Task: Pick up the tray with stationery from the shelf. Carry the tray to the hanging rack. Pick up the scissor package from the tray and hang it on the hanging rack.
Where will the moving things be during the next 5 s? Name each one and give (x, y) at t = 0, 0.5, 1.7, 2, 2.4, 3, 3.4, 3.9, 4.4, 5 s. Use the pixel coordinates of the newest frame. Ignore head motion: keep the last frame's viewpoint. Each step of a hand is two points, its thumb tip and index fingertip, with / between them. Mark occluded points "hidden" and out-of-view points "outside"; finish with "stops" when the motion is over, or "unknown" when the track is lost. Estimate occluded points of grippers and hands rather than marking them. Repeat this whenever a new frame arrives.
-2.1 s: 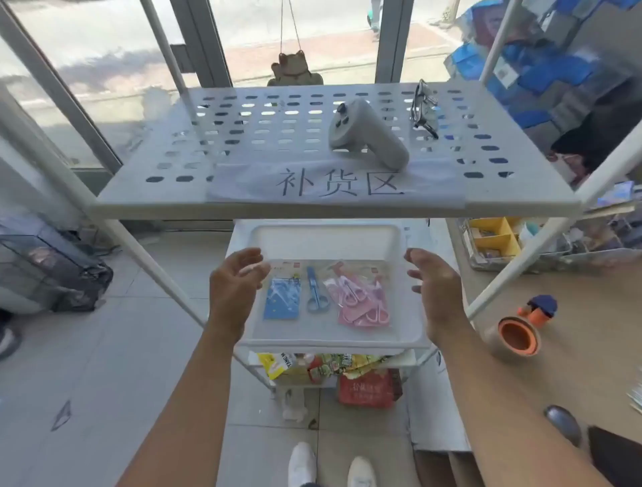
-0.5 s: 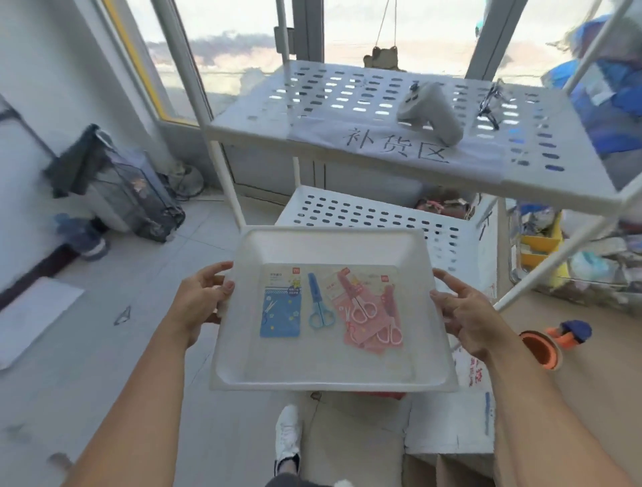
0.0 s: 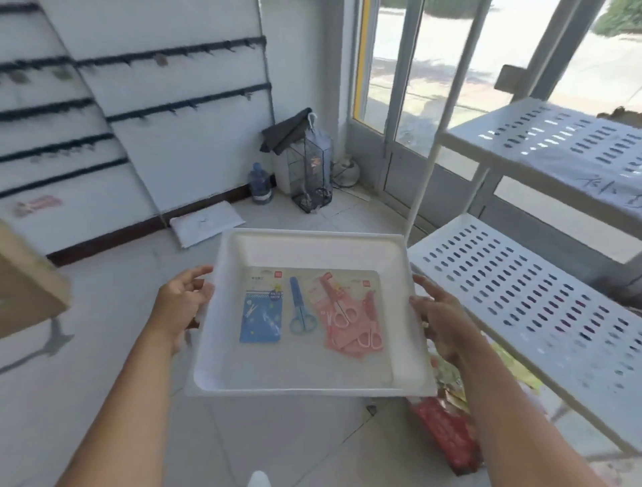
white plastic tray: (313, 311) (41, 351) outside outside outside outside outside outside outside outside
blue scissor package: (263, 307) outside outside outside outside outside outside outside outside outside
pink scissor package: (337, 307) (68, 330) outside outside outside outside outside outside outside outside
pink scissor package: (363, 318) (119, 323) outside outside outside outside outside outside outside outside
loose blue scissors: (300, 307) (32, 353) outside outside outside outside outside outside outside outside
left hand: (212, 285)/(215, 267) outside outside outside outside outside outside outside outside outside
right hand: (411, 300)/(404, 275) (150, 283)/(147, 265) outside outside outside outside outside outside outside outside

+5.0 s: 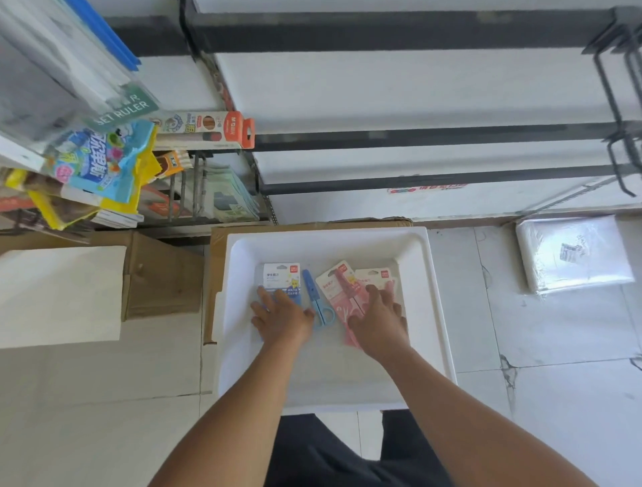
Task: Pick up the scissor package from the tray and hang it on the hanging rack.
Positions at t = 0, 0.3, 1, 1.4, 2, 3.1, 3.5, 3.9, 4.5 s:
blue scissor package: (282, 291) (294, 298) (311, 302) (277, 221) hidden hidden hidden hidden hidden
pink scissor package: (347, 295) (351, 294) (371, 288) (396, 203) hidden hidden hidden hidden hidden
left hand: (309, 308)/(274, 291) (315, 309)/(281, 272) (327, 309)/(280, 265) (275, 242)/(259, 190) unknown
right hand: (355, 315)/(367, 288) (358, 322)/(373, 281) (375, 307)/(386, 281) (414, 241)/(435, 206) unknown

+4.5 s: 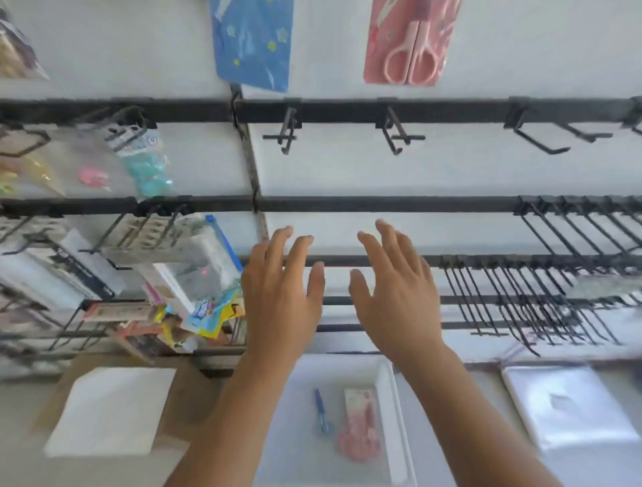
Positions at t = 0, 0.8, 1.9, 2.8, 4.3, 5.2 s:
pink scissor package: (361, 422) (361, 422) (299, 410) (299, 399) outside outside
pink scissor package: hidden hidden (353, 417) (341, 420) outside outside
left hand: (316, 263)/(305, 242) (368, 423)/(353, 401) (294, 418)/(300, 409) (295, 403)/(297, 390) outside outside
right hand: (357, 272)/(365, 238) (372, 396)/(371, 382) (338, 433)/(363, 415) (345, 430)/(356, 417) outside outside

